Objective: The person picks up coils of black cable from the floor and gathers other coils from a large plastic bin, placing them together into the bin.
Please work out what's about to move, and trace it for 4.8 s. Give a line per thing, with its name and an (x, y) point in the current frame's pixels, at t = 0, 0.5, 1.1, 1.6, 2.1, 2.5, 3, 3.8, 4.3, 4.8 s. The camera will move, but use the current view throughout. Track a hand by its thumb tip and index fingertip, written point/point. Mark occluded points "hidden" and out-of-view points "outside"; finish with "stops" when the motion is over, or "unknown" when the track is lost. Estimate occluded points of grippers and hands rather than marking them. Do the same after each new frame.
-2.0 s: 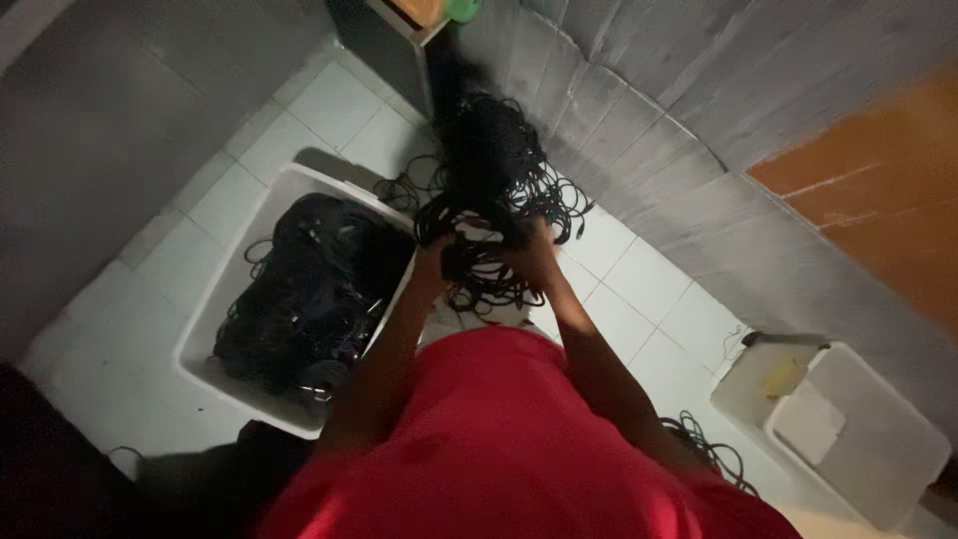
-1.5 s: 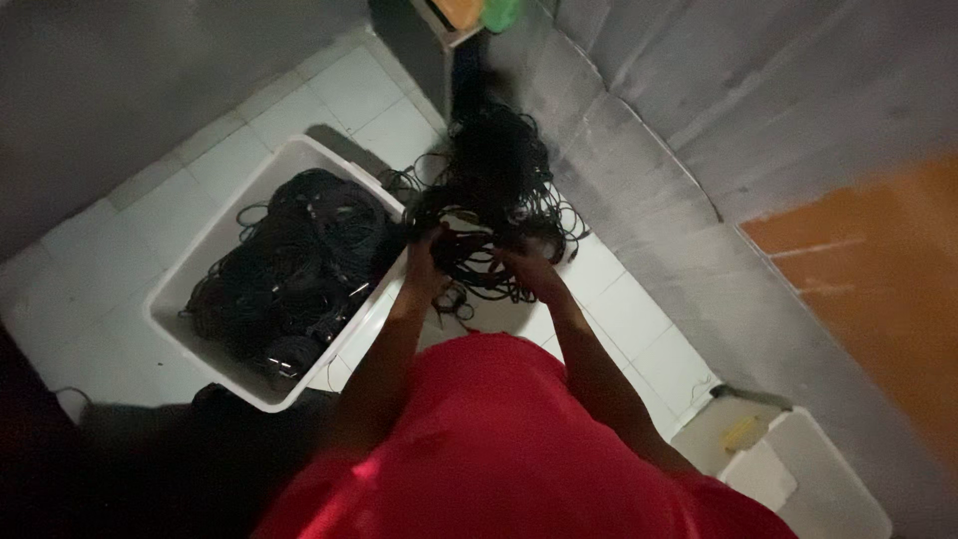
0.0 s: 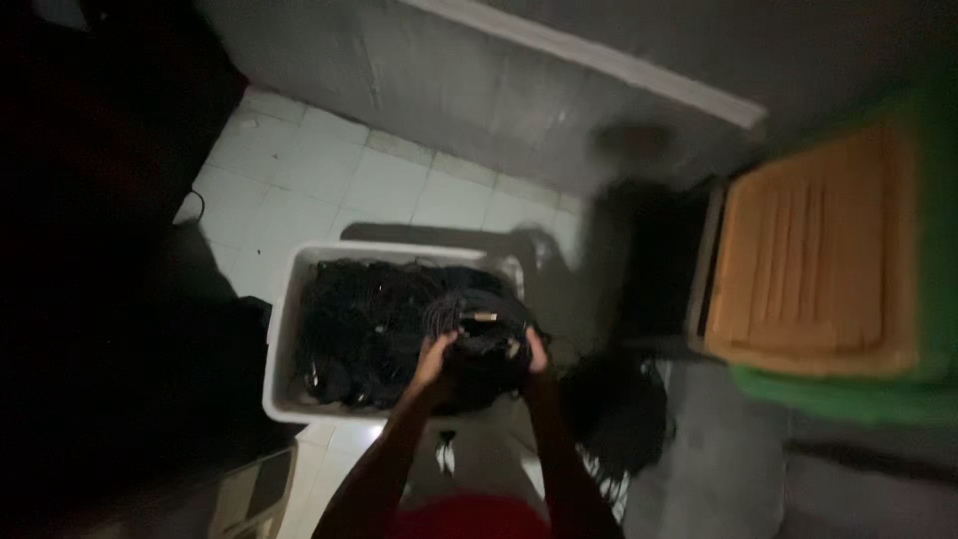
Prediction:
thick black cable coil: (481, 332) (465, 302) (469, 293) (468, 297) (475, 293) (479, 300) (475, 304) (456, 327) (456, 327) hidden
left hand: (455, 333)/(461, 329) (437, 293)/(436, 306) (450, 294)/(449, 288) (452, 301)/(437, 292) (475, 325)/(456, 299) (479, 329)/(462, 308) (476, 330)/(462, 311) (434, 442)/(435, 435) (428, 490)/(429, 483) (439, 470)/(442, 464)
right hand: (530, 322)/(508, 318) (505, 297)/(494, 300) (493, 290)/(495, 295) (490, 294)/(496, 291) (482, 303)/(497, 294) (486, 301)/(500, 290) (488, 304)/(499, 292) (450, 456)/(461, 445) (467, 511)/(473, 506) (454, 485)/(455, 477)

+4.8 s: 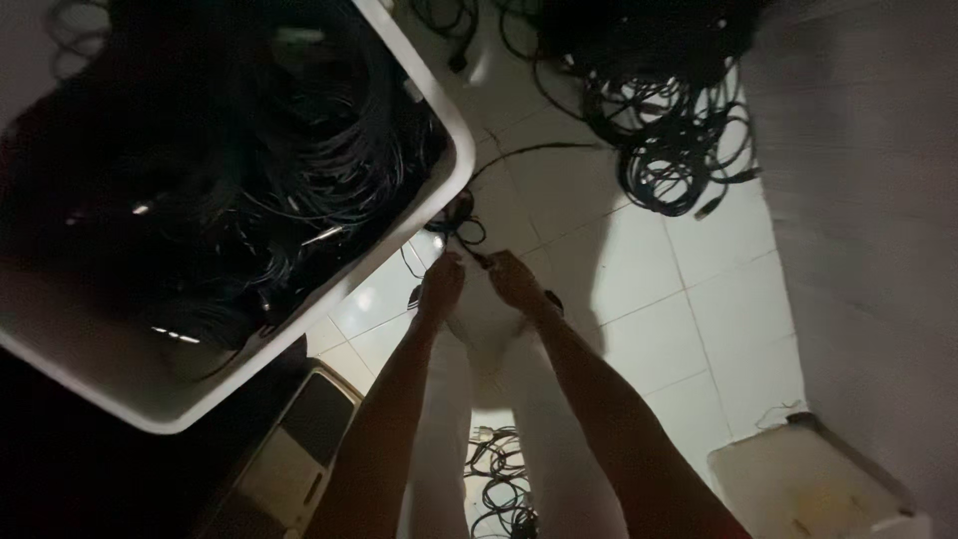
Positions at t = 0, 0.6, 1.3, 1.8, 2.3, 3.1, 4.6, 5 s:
small black cable coil: (457, 222) (453, 217) (438, 317) (426, 449) (353, 436) outside (525, 455) (491, 406)
left hand: (461, 269)/(460, 259) (477, 272)/(464, 246) (459, 369)/(426, 331) (406, 481)/(338, 477) (382, 480)/(289, 478) outside (457, 506)/(454, 479) (330, 354)/(381, 378)
right hand: (494, 268)/(490, 258) (463, 259)/(469, 250) (489, 370)/(495, 368) outside outside outside/(529, 493) (635, 460)/(604, 444) (583, 442)/(586, 463)

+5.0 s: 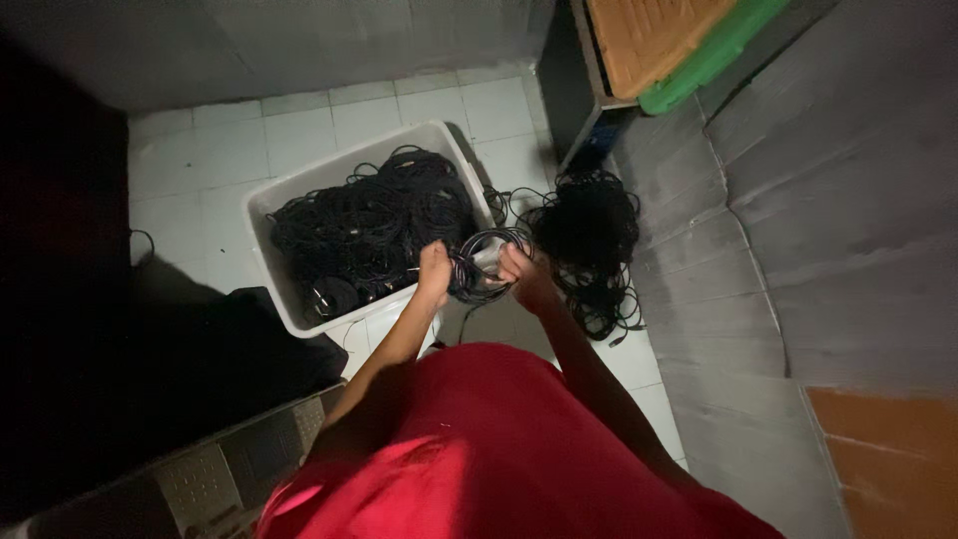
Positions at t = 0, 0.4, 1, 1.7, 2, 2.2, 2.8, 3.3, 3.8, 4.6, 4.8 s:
small black cable coil: (485, 265) (478, 264) (459, 267) (445, 256) (449, 245) (448, 243) (442, 244) (438, 244) hidden hidden hidden
left hand: (441, 238)/(452, 252) (425, 233)/(453, 234) (420, 236)/(436, 243) (430, 250)/(428, 243) (439, 239)/(433, 233) (439, 229)/(435, 226) (439, 232)/(434, 210) (439, 229)/(432, 208) (454, 228)/(458, 222) (563, 283)/(566, 278) (575, 280)/(577, 275)
right hand: (510, 254)/(511, 265) (489, 254)/(477, 258) (469, 271)/(472, 269) (468, 231)/(455, 241) (466, 224)/(463, 231) (464, 218)/(466, 222) (445, 220)/(457, 211) (442, 226)/(455, 211) (451, 231)/(459, 219) (557, 291)/(563, 282) (573, 292)/(582, 284)

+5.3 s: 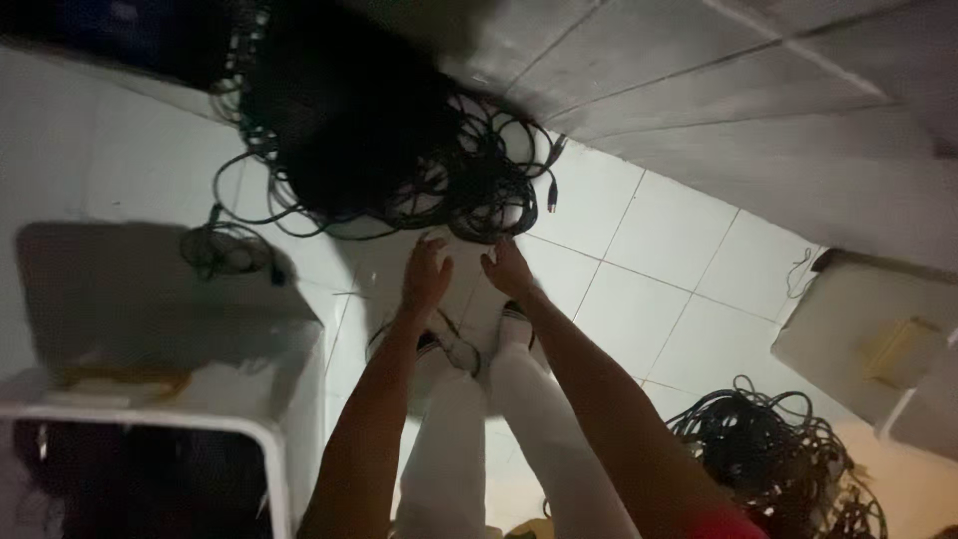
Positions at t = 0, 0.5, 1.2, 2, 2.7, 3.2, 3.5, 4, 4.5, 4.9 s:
loose black cable coil: (491, 198) (494, 193) (488, 446) outside outside outside outside outside outside outside
left hand: (449, 259)/(442, 243) (470, 238)/(469, 225) (494, 431)/(481, 405) outside outside outside outside outside outside outside
right hand: (485, 256)/(489, 233) (489, 220)/(490, 224) (473, 436)/(476, 422) outside outside outside outside outside outside outside

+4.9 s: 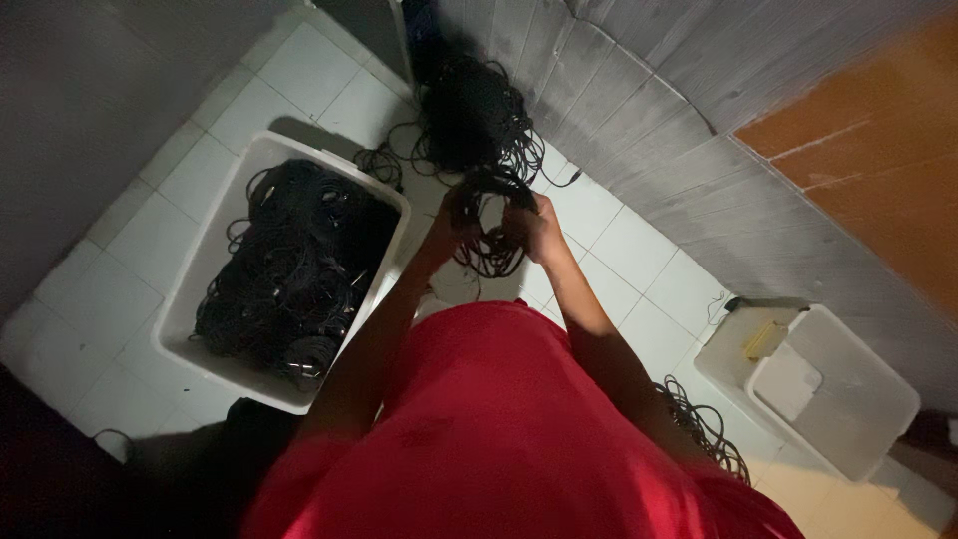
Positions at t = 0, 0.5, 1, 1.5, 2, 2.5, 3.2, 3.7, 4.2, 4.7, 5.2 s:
loose black cable coil: (491, 222) (490, 222) (487, 224) (493, 238) (489, 231) (490, 243) (486, 223) (477, 221) (499, 196) (496, 215) (488, 249)
left hand: (484, 228)/(464, 182) (488, 223)/(465, 176) (475, 209)/(460, 190) (484, 228)/(482, 202) (463, 221)/(459, 216) (463, 231)/(469, 225) (460, 207)/(455, 191) (481, 246)/(479, 234) (499, 268)/(496, 257) (498, 257)/(496, 251) (488, 234)/(497, 208)
right hand: (516, 210)/(517, 209) (512, 212)/(515, 211) (503, 220)/(505, 218) (507, 236)/(505, 229) (504, 227)/(503, 193) (497, 226)/(497, 206) (511, 200)/(515, 209) (524, 194)/(524, 199) (501, 189)/(505, 181) (496, 204)/(496, 191) (479, 234)/(482, 213)

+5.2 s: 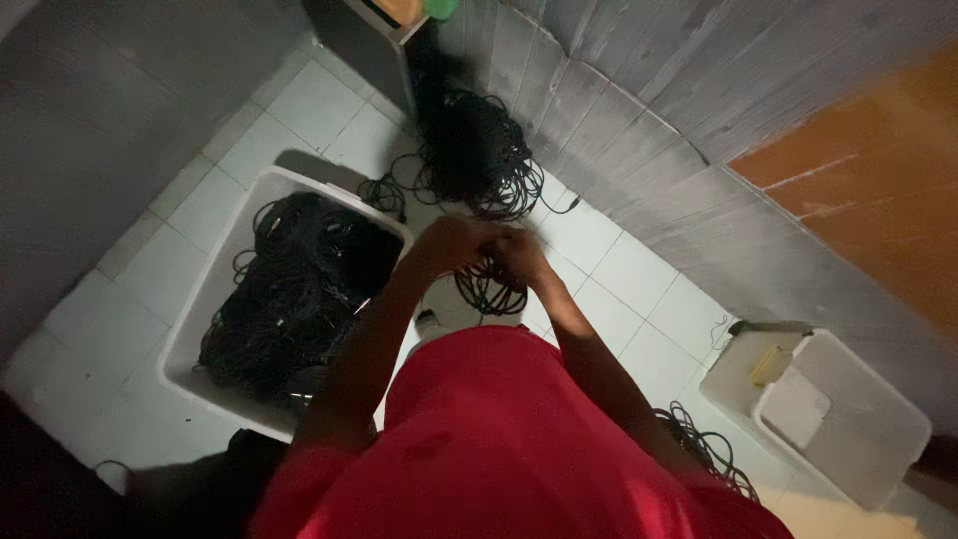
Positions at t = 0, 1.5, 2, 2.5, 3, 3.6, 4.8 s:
loose black cable coil: (491, 273) (497, 270) (496, 257) (490, 253) (490, 251) (514, 216) (509, 237)
left hand: (490, 258)/(499, 233) (476, 222)/(478, 212) (471, 232)/(470, 217) (461, 228)/(450, 218) (501, 272)/(489, 266) (490, 288)/(479, 287) (472, 250)/(476, 244)
right hand: (483, 258)/(486, 238) (494, 267)/(492, 263) (511, 249)/(506, 247) (517, 246)/(524, 252) (511, 220)/(508, 218) (506, 193)/(510, 191) (479, 238)/(484, 223)

